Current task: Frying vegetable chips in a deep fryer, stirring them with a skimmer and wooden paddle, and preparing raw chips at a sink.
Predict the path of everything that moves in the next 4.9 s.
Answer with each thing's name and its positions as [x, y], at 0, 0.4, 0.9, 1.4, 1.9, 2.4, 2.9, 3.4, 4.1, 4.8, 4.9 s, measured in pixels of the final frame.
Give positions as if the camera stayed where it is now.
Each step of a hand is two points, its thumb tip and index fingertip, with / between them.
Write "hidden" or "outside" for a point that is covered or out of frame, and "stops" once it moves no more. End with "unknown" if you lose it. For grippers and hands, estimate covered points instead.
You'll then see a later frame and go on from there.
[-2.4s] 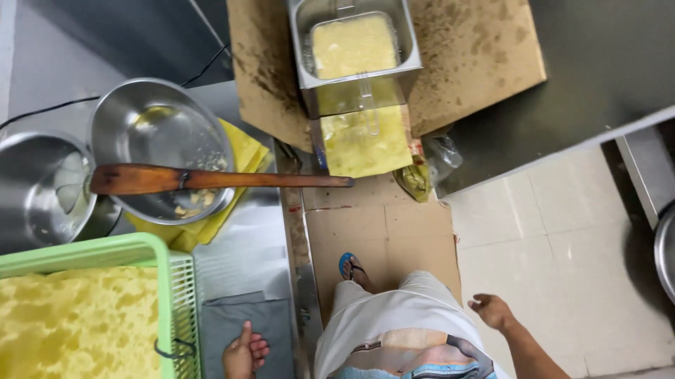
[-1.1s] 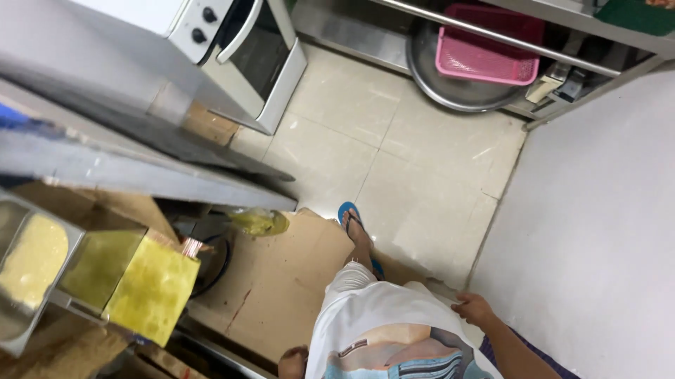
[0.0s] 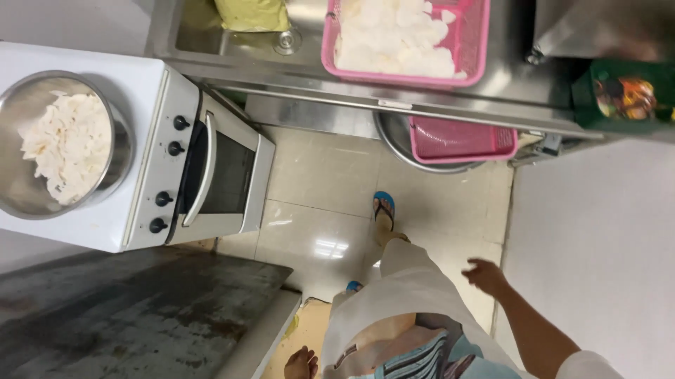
handful of raw white vegetable slices: hidden hidden hidden hidden [387, 28] [439, 7] outside hidden hidden [378, 27] [395, 9]
left hand: [304, 343]/[309, 349] [315, 274]/[316, 276] [278, 173]/[277, 173] [330, 63]/[332, 57] stops
right hand: [464, 274]/[466, 260] [446, 65]/[446, 56] [404, 30]/[424, 31] [387, 36]/[412, 40] [379, 15]/[385, 20] outside outside [374, 11]/outside [359, 47]/[350, 23] [386, 19]/[375, 19] outside/[398, 3]

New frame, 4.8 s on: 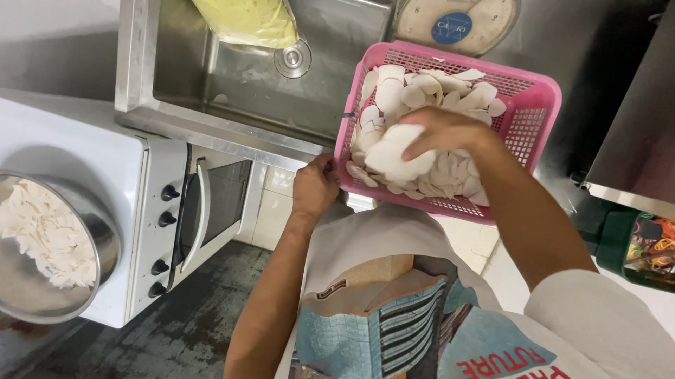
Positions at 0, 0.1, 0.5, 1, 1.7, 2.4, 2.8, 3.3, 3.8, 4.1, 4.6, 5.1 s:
handful of raw white vegetable slices: [399, 153] [424, 137] [464, 124] hidden hidden [385, 158] [473, 132] hidden hidden hidden hidden hidden
left hand: [335, 174]/[336, 160] [335, 174]/[336, 160] [336, 174]/[337, 161] [325, 198]/[321, 196] [313, 292]/[310, 294] [281, 307]/[283, 302] [268, 301]/[269, 299] [271, 302]/[271, 298] [311, 305]/[312, 302] [325, 308]/[324, 305] [357, 334]/[362, 332] [333, 316]/[333, 314]
right hand: [410, 155]/[398, 133] [435, 136]/[430, 122] [474, 121]/[471, 121] [431, 138]/[439, 105] [400, 163]/[418, 120] [373, 172]/[392, 130] [449, 136]/[457, 132] [475, 128]/[471, 127] [422, 164]/[431, 135] [405, 180]/[397, 147] [441, 128]/[438, 116] [437, 148]/[437, 150]

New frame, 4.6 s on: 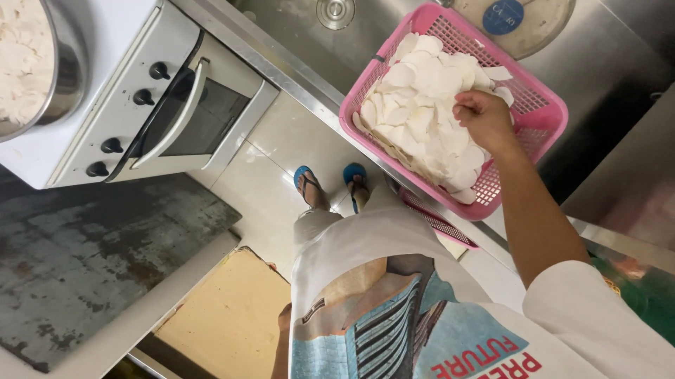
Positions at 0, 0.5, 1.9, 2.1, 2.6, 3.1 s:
left hand: [291, 293]/[296, 294] [276, 265]/[276, 265] [285, 309]/[291, 308] [261, 307]/[266, 304] [228, 293]/[230, 289] [316, 320]/[320, 315]
right hand: [454, 108]/[456, 96] [441, 129]/[441, 132] outside [166, 128]/[154, 120] [279, 139]/[278, 130] [336, 201]/[329, 186]

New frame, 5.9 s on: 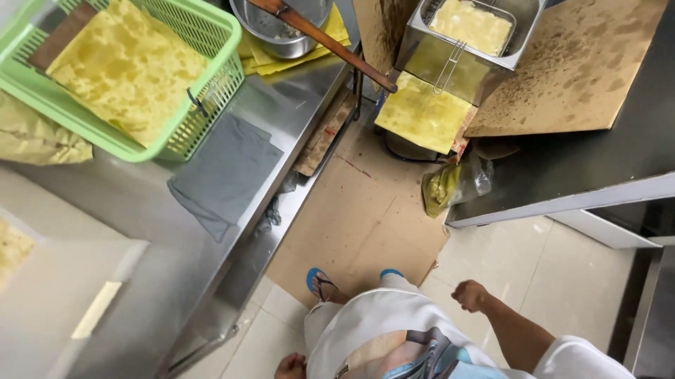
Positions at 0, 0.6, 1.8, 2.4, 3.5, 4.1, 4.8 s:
mesh skimmer with wooden paddle handle: [311, 32] [311, 32] [289, 29] [378, 31] [584, 76] [550, 60] [556, 54]
left hand: [299, 340]/[289, 332] [251, 192]/[246, 179] [245, 188]/[246, 196] [266, 149]/[250, 156] [366, 120]/[363, 124] [352, 114]/[350, 119] [355, 112]/[352, 118]
right hand: [454, 297]/[453, 296] [420, 294]/[421, 284] [337, 51]/[330, 27] [375, 78]/[376, 82] [634, 139]/[646, 108] [584, 106]/[601, 80] [582, 103]/[607, 79]

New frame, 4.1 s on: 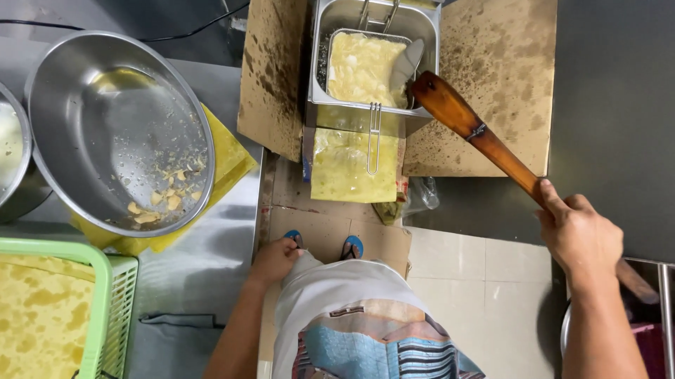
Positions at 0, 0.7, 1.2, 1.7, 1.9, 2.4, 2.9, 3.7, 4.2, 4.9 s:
mesh skimmer with wooden paddle handle: [478, 133] [488, 127] [479, 134] [479, 149] [484, 139] [480, 137] [476, 160] [459, 145] [451, 132] [454, 121]
left hand: [300, 251]/[297, 250] [303, 250]/[300, 250] [301, 253]/[298, 252] [296, 256]/[292, 255] [287, 251]/[284, 250] [274, 219]/[273, 216] [371, 183]/[359, 174] [380, 186]/[374, 164] [371, 201]/[374, 173] [371, 205]/[375, 172]
right hand: [539, 217]/[546, 183] [539, 220]/[552, 185] [534, 218]/[541, 187] [543, 231]/[547, 207] [542, 224]/[545, 201] [534, 218]/[536, 196] [524, 247]/[525, 223] [503, 221]/[502, 199] [501, 217]/[501, 193] [512, 203]/[512, 179]

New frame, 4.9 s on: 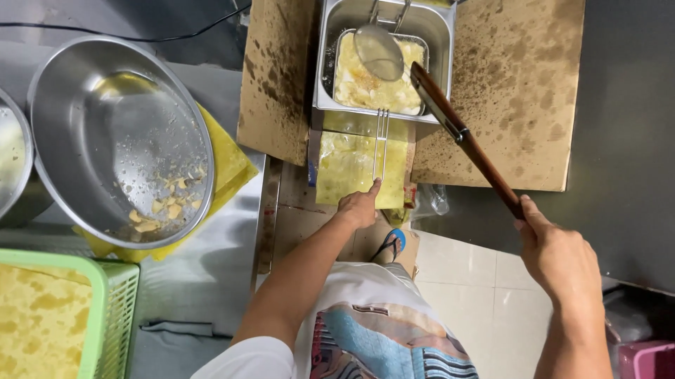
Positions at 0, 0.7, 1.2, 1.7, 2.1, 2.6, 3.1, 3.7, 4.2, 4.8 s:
mesh skimmer with wooden paddle handle: [462, 137] [465, 138] [471, 141] [468, 150] [488, 135] [467, 142] [456, 139] [477, 127] [455, 133] [481, 136]
right hand: [523, 224]/[524, 197] [536, 211]/[533, 189] [547, 231]/[546, 199] [551, 235]/[546, 202] [566, 232]/[564, 200] [547, 234]/[544, 203] [523, 214]/[516, 189] [544, 218]/[540, 189] [520, 208]/[512, 184] [564, 223]/[556, 195]

